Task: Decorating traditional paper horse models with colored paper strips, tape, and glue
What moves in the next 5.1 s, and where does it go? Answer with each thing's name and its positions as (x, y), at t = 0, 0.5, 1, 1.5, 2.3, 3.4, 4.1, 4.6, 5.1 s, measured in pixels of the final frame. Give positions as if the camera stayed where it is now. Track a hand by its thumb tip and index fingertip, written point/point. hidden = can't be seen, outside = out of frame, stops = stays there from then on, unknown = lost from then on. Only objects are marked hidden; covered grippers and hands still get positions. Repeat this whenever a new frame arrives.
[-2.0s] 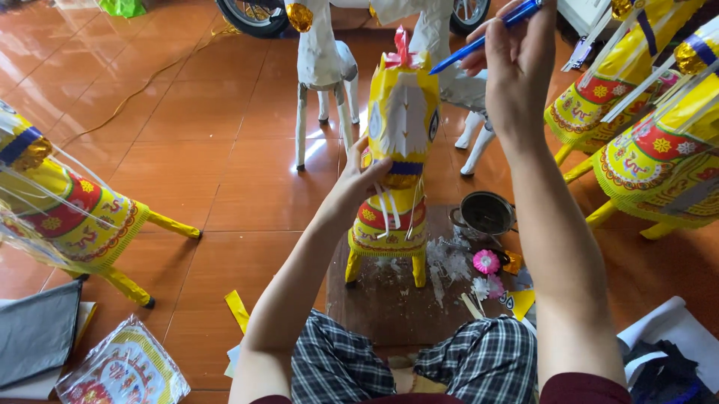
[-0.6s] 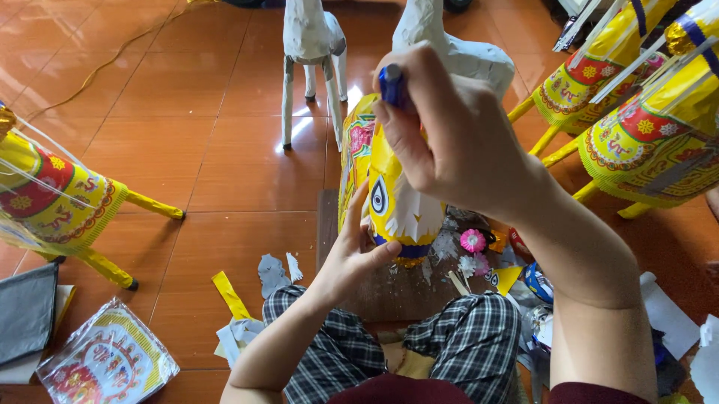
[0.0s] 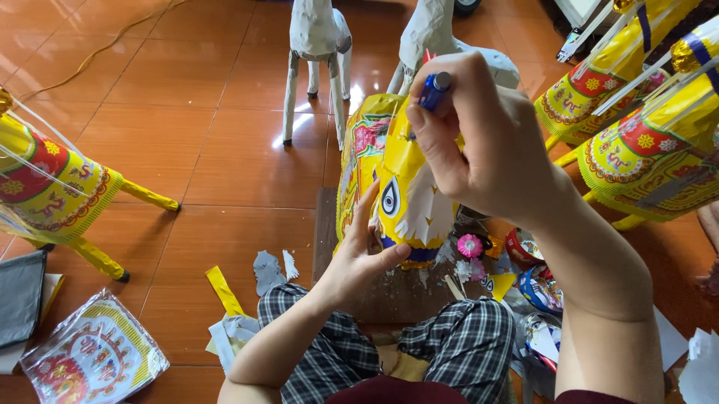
yellow decorated paper horse: (388, 185) (388, 182) (399, 154) (391, 171) (344, 162) (368, 168) stops
blue pen: (433, 93) (394, 116) (525, 100) (468, 205) (432, 272) stops
yellow paper triangle: hidden hidden hidden hidden hidden hidden (542, 239) (551, 241) (560, 258)
left hand: (406, 253)/(382, 184) (406, 240)/(382, 177) (391, 187)/(367, 139) (306, 190)/(322, 157) (331, 260)/(326, 251) (383, 331)/(369, 297) stops
right hand: (414, 110)/(426, 93) (396, 119)/(400, 115) (519, 110)/(524, 111) (413, 273)/(416, 273) (394, 254)/(403, 241) (540, 252)/(538, 248) (541, 243)/(541, 242) (551, 243)/(551, 243) (573, 247)/(577, 240)

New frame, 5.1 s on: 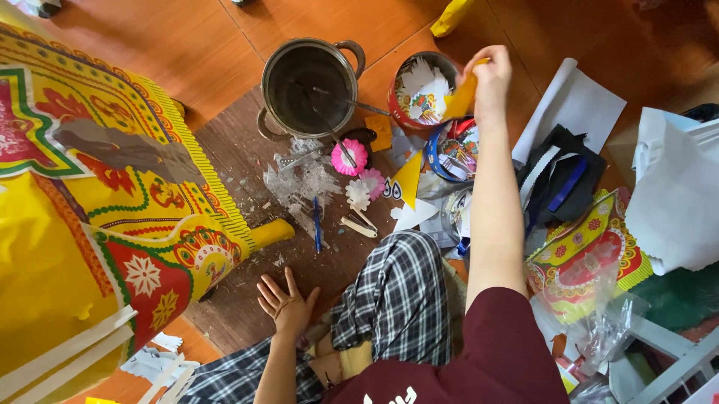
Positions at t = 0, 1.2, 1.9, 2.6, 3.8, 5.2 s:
yellow paper triangle: (461, 98) (445, 107) (396, 191) (318, 353) outside outside
yellow paper triangle: hidden (474, 143) (426, 222) hidden (302, 343) (302, 343)
left hand: (319, 288)/(284, 268) (318, 288)/(283, 267) (318, 282)/(283, 262) (293, 341)/(295, 322) outside outside
right hand: (473, 70)/(475, 57) (475, 93)/(463, 91) (392, 183)/(393, 176) (280, 338)/(260, 321) (315, 389)/(309, 391) (314, 403)/(304, 392)

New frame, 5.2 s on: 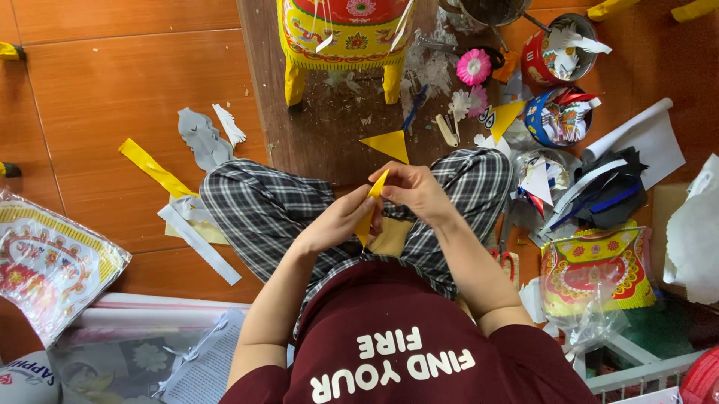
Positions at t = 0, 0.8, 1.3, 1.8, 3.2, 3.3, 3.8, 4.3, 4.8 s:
yellow paper triangle: (371, 204) (379, 190) (373, 201) (373, 203) (352, 161) (356, 160) (363, 171) (364, 180) (363, 165)
left hand: (374, 198)/(382, 210) (376, 200)/(374, 213) (376, 192)/(377, 190) (363, 197)/(370, 196) (342, 170)/(335, 149) (345, 171)/(337, 143) (341, 175)/(343, 173) (355, 178)/(357, 168) (361, 177)/(365, 145)
right hand: (378, 189)/(371, 179) (379, 178)/(383, 182) (372, 176)/(375, 183) (374, 167)/(380, 179) (366, 175)/(353, 157) (361, 177)/(351, 171) (388, 164)/(380, 163) (374, 179)/(374, 174) (368, 187)/(363, 185)

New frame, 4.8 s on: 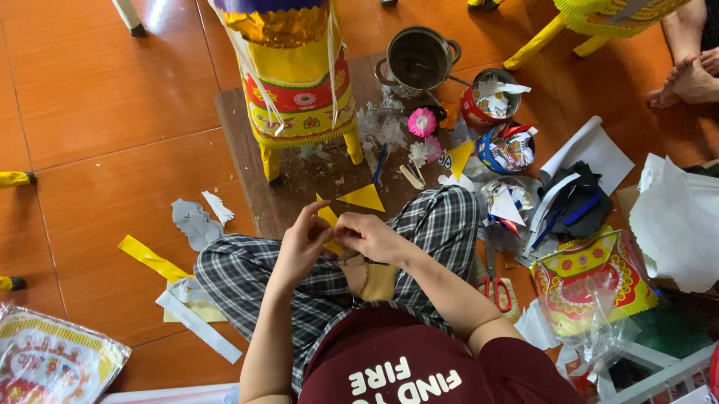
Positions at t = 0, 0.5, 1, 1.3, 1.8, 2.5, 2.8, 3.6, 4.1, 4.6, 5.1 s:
yellow paper triangle: (328, 219) (333, 190) (324, 188) (323, 188) (343, 198) (337, 196) (294, 193) (289, 201) stops
yellow paper triangle: (364, 198) (364, 198) (364, 198) (364, 198) (364, 198) (364, 198) (364, 198) (363, 198) (342, 196) (334, 221) hidden
yellow paper triangle: (460, 157) (460, 157) (460, 157) (460, 157) (460, 157) (460, 157) (460, 157) (459, 158) (478, 136) (404, 172) (352, 211)
small cream stapler: (412, 176) (412, 176) (399, 157) (387, 153) (341, 219) (357, 206) (400, 169) (409, 177) stops
left hand: (330, 229)/(327, 202) (327, 216)/(330, 215) (316, 210)/(318, 211) (316, 206)/(318, 208) (325, 216)/(330, 209) (317, 217)/(320, 209) (293, 211)/(286, 212) (353, 208)/(343, 198) (341, 211)/(338, 211) (330, 213)/(345, 206) (333, 208)/(326, 182)
right hand: (338, 237)/(333, 236) (332, 215)/(334, 198) (399, 168)/(412, 160) (382, 164)/(389, 157) (331, 223)/(331, 201) (354, 212)/(359, 206) (394, 174)/(404, 165) (457, 161)/(464, 163) (475, 146)/(483, 148) (408, 168)/(406, 167) (355, 209)/(357, 219)

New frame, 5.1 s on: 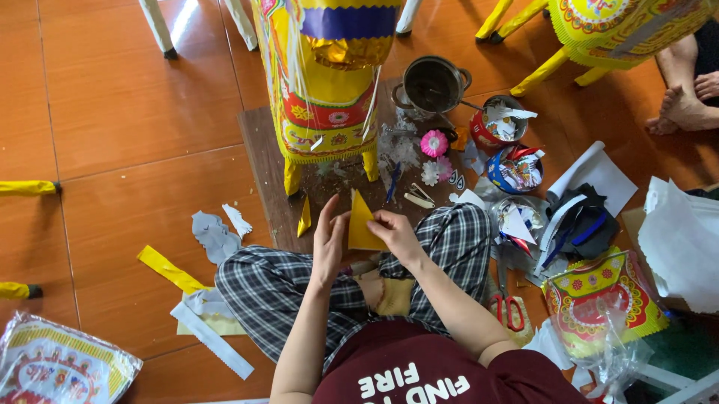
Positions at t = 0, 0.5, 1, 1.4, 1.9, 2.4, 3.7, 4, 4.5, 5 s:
yellow paper triangle: (362, 226) (360, 237) (361, 248) (358, 239) (355, 231) (355, 236) (358, 277) (356, 273) (360, 238) (361, 239)
left hand: (344, 221)/(338, 198) (357, 232)/(350, 212) (360, 237)/(357, 221) (358, 242)/(349, 217) (350, 227)/(352, 229) (347, 234)/(349, 234) (369, 262)/(373, 275) (367, 259)/(365, 273) (363, 245)/(366, 259) (361, 242)/(364, 258)
right hand: (365, 222)/(367, 232) (363, 224)/(363, 215) (362, 218)/(363, 219) (369, 210)/(369, 211) (372, 208)/(372, 208) (372, 218)/(373, 213) (382, 250)/(373, 259) (380, 244)/(367, 254) (358, 233)/(358, 233) (372, 210)/(369, 208)

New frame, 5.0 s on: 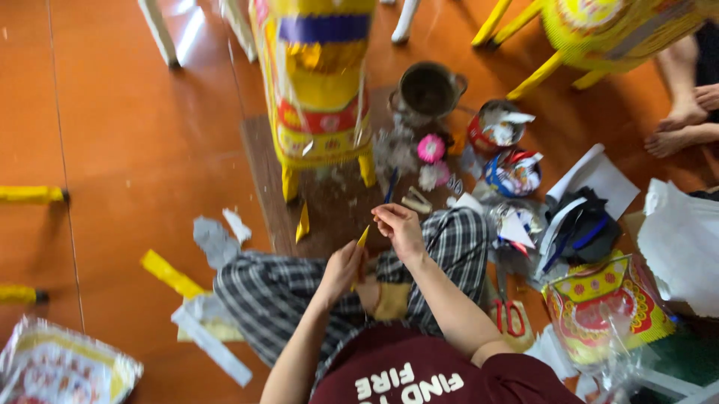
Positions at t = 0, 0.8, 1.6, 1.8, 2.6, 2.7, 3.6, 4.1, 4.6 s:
yellow paper triangle: (362, 241) (364, 240) (343, 231) (340, 228) (360, 248) (360, 249) (359, 235) (353, 241) (349, 241)
left hand: (362, 245)/(365, 260) (356, 241)/(357, 235) (331, 226)/(345, 228) (344, 232)/(342, 225) (357, 254)/(355, 262) (357, 254)/(355, 262) (348, 244)/(348, 239) (337, 242)/(344, 245) (346, 242)/(344, 231)
right hand: (373, 213)/(370, 211) (367, 219)/(368, 223) (353, 251)/(347, 236) (352, 250)/(346, 235) (357, 223)/(359, 226) (358, 224)/(360, 225) (368, 233)/(363, 232) (373, 232)/(370, 234) (361, 249)/(362, 245)

